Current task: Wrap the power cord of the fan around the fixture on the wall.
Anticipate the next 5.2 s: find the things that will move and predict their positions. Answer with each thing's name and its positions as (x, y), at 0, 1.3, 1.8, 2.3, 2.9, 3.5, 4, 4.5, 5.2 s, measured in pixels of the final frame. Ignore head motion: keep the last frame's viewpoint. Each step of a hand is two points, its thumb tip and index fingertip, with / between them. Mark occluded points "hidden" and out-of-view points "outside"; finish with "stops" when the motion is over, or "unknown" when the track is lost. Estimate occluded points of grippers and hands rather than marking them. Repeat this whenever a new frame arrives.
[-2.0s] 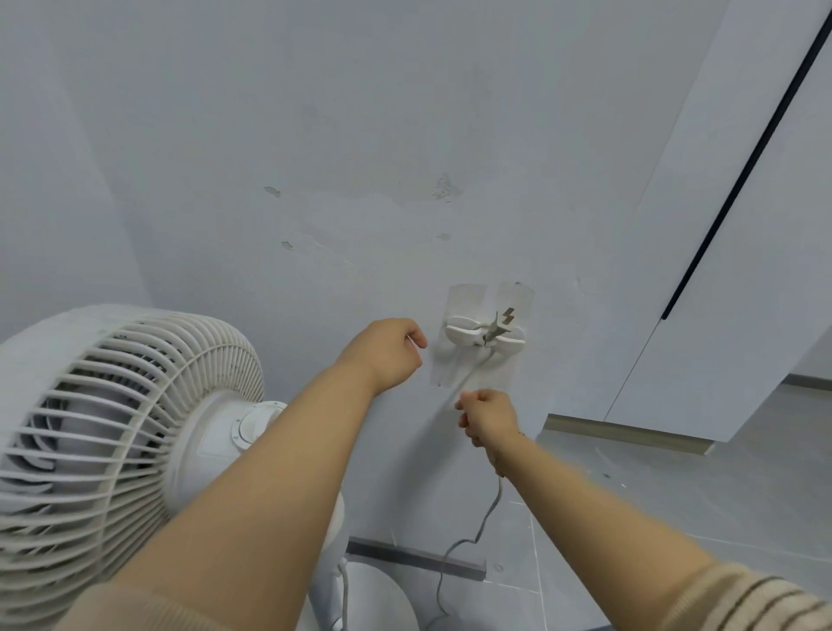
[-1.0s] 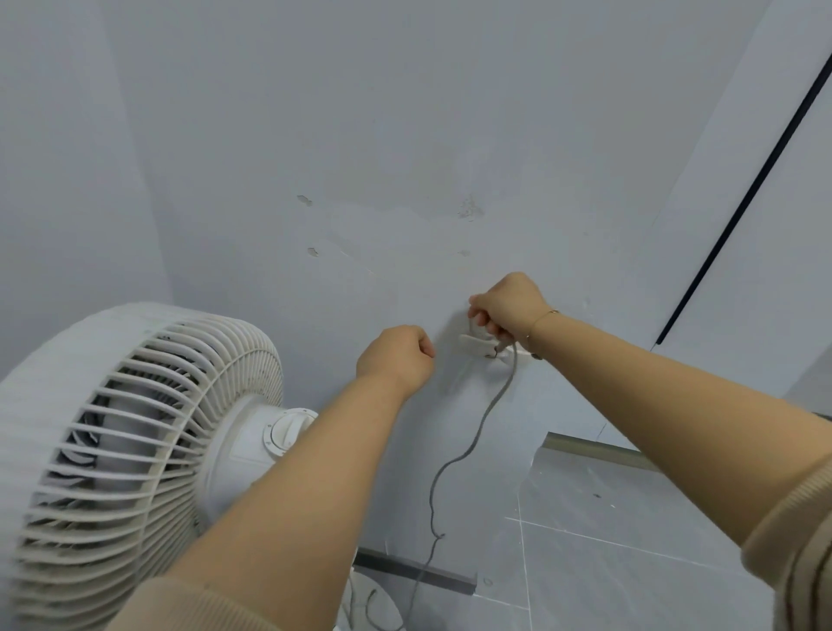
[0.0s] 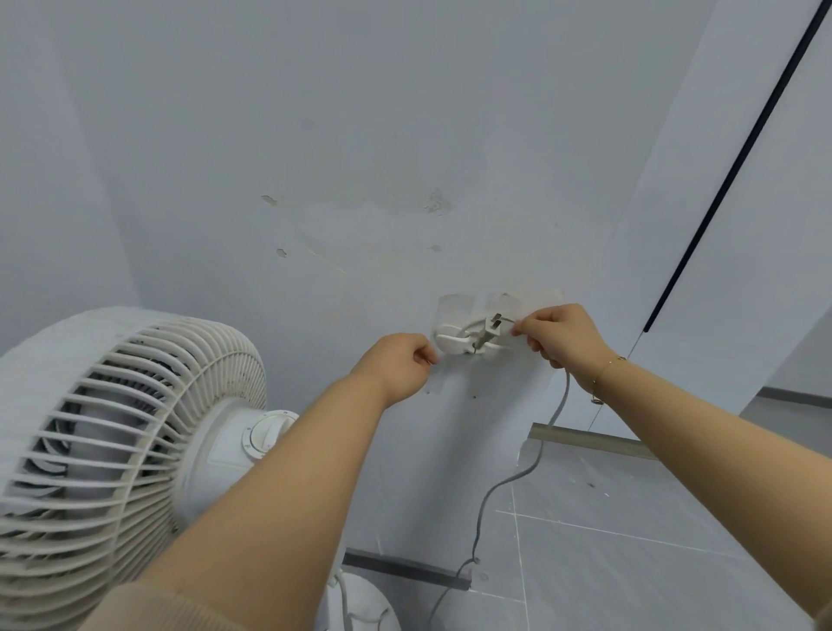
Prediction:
white fan power cord with plug: (542, 442) (464, 478) (468, 470) (477, 442) (551, 428) (559, 437) (555, 454) (552, 488) (480, 497)
left hand: (409, 363)/(434, 362) (389, 353)/(409, 342) (381, 347)/(397, 335) (382, 350)/(399, 337) (386, 355)/(404, 343) (393, 363)/(414, 348) (421, 368)/(440, 341) (425, 371)/(442, 341) (404, 371)/(423, 350)
right hand: (518, 328)/(515, 340) (461, 397)/(449, 402) (417, 371)/(409, 388) (450, 323)/(449, 341) (478, 302)/(485, 315) (511, 325)/(511, 342) (513, 335)/(520, 359) (515, 365)/(501, 376) (463, 394)/(451, 409)

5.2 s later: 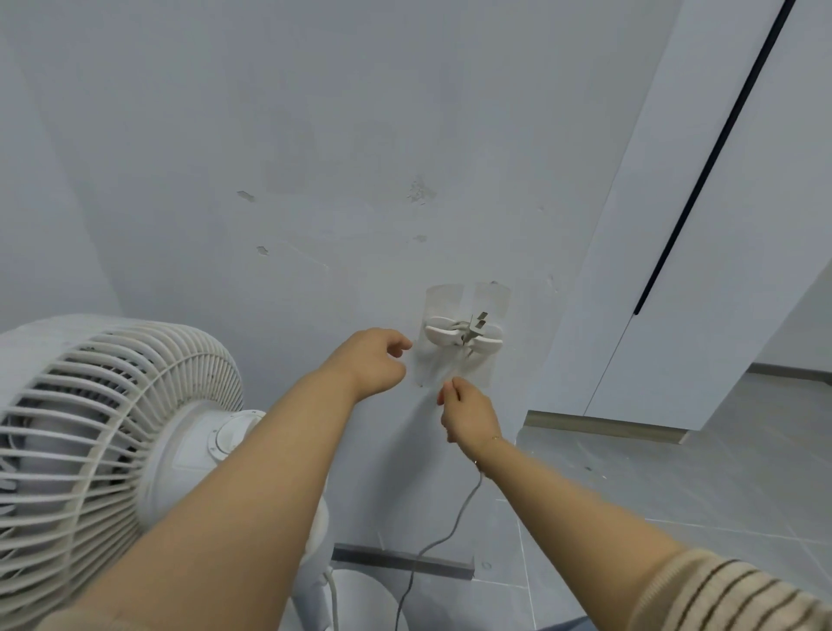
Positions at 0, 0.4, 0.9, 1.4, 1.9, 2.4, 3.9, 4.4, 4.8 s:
white fan power cord with plug: (474, 489) (503, 459) (472, 433) (489, 419) (540, 406) (539, 436) (418, 442) (484, 431) (510, 413)
left hand: (391, 367)/(409, 345) (381, 366)/(394, 338) (377, 367)/(392, 340) (389, 372)/(403, 343) (400, 372)/(421, 328) (408, 373)/(426, 329) (372, 360)/(388, 334) (370, 358)/(383, 333) (375, 356)/(389, 329)
right hand: (453, 387)/(441, 403) (425, 367)/(426, 375) (429, 328)/(428, 336) (432, 299)/(449, 306) (480, 287)/(491, 299) (508, 323)/(506, 335) (429, 359)/(410, 364) (421, 325)/(420, 339) (432, 302)/(436, 314)

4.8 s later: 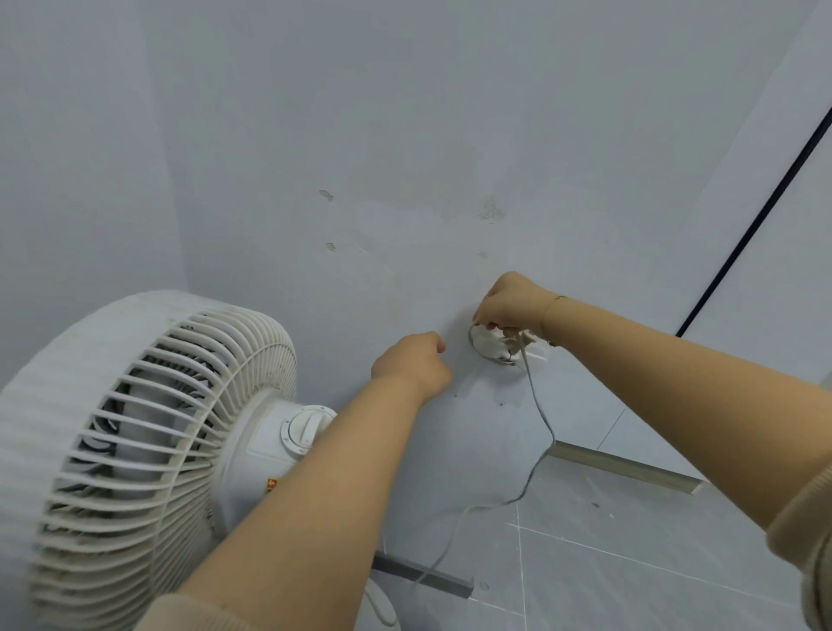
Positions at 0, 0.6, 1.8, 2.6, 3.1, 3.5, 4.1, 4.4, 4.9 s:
white fan power cord with plug: (553, 438) (603, 446) (572, 485) (489, 480) (506, 450) (489, 444) (516, 432) (592, 440) (559, 440)
left hand: (427, 364)/(440, 340) (442, 381)/(462, 353) (457, 386)/(474, 353) (429, 355)/(437, 353) (425, 348)/(430, 351) (435, 355)/(437, 353) (433, 358)/(438, 360) (439, 366)/(453, 358) (454, 383)/(479, 346)
right hand: (486, 321)/(490, 332) (523, 300)/(524, 305) (541, 383)/(531, 391) (484, 404)/(472, 413) (484, 356)/(491, 362) (484, 340)/(497, 343) (507, 305)/(499, 307) (515, 309)/(514, 313) (510, 310)/(507, 317)

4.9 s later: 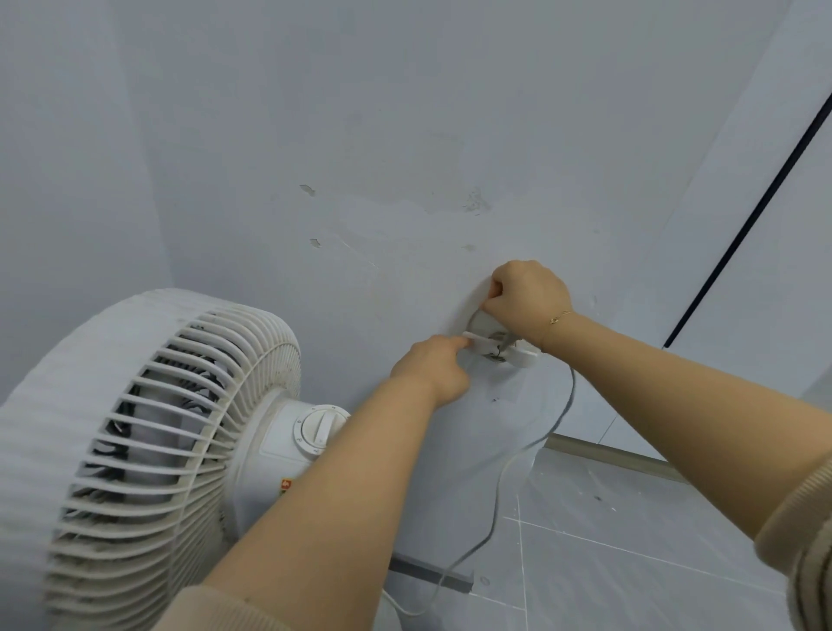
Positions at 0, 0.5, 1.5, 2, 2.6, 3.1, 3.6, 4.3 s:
white fan power cord with plug: (553, 429) (584, 449) (475, 456) (488, 457) (483, 446) (449, 429) (585, 440) (613, 465)
left hand: (446, 374)/(472, 336) (448, 372)/(472, 337) (441, 355)/(461, 332) (421, 339)/(429, 321) (424, 344)/(432, 325) (417, 350)/(427, 333) (416, 355)/(428, 339) (416, 357)/(429, 343)
right hand: (503, 300)/(499, 306) (540, 318)/(542, 326) (487, 389)/(475, 392) (478, 377)/(473, 387) (482, 347)/(475, 356) (481, 322)/(467, 321) (517, 304)/(527, 307) (544, 348)/(547, 361)

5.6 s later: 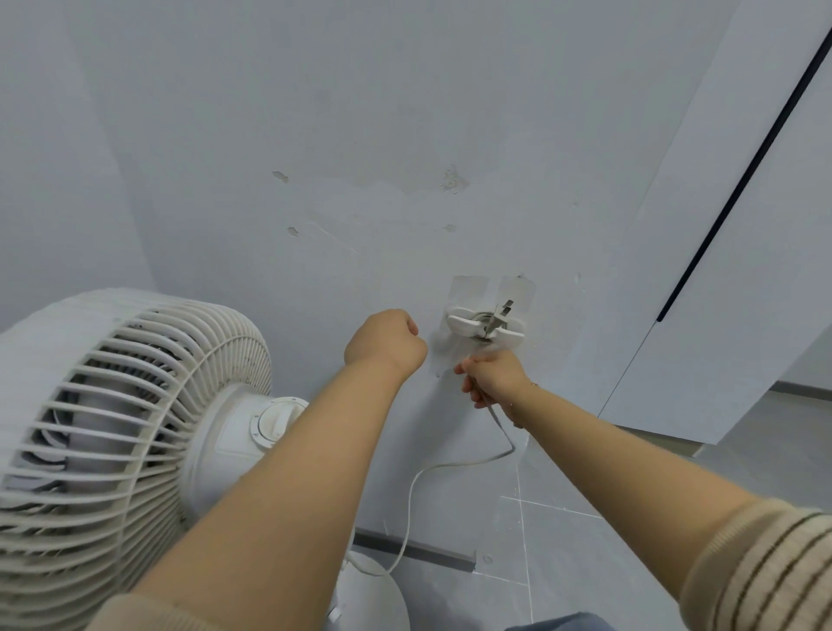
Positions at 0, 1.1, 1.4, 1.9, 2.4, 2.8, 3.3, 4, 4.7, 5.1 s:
white fan power cord with plug: (510, 446) (498, 409) (482, 405) (452, 394) (499, 396) (517, 408) (491, 423) (442, 436) (467, 420) (446, 418)
left hand: (400, 343)/(413, 330) (397, 337)/(409, 327) (397, 340)/(414, 333) (396, 341)/(409, 331) (397, 347)/(413, 335) (394, 345)/(410, 335) (396, 348)/(410, 337) (394, 345)/(410, 332) (391, 340)/(395, 331) (394, 339)/(399, 331)
right hand: (467, 368)/(456, 375) (477, 308)/(474, 311) (463, 312)/(460, 319) (449, 285)/(449, 286) (495, 286)/(503, 297) (534, 310)/(541, 322) (519, 345)/(519, 349) (451, 399)/(447, 404) (454, 329)/(453, 333) (449, 321)/(439, 335)

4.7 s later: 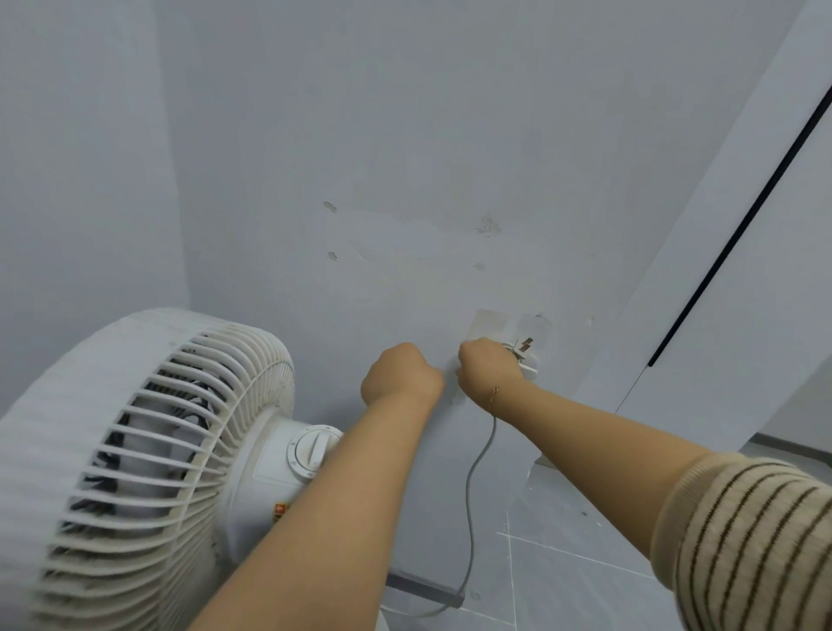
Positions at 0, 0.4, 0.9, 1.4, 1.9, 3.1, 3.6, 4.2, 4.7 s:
white fan power cord with plug: (481, 455) (463, 452) (468, 438) (463, 436) (469, 438) (508, 438) (521, 439) (506, 442) (471, 452)
left hand: (418, 373)/(419, 363) (421, 372)/(423, 364) (419, 378)/(423, 369) (427, 381)/(436, 369) (435, 387)/(450, 361) (462, 388)/(483, 362) (463, 386)/(485, 360) (459, 386)/(478, 361) (455, 382)/(477, 359)
right hand: (473, 365)/(471, 368) (470, 357)/(460, 370) (486, 327)/(476, 316) (477, 322)/(480, 316) (494, 325)/(491, 323) (548, 349)/(534, 354) (545, 365)/(543, 366) (535, 382)/(525, 396) (489, 413)/(464, 424)

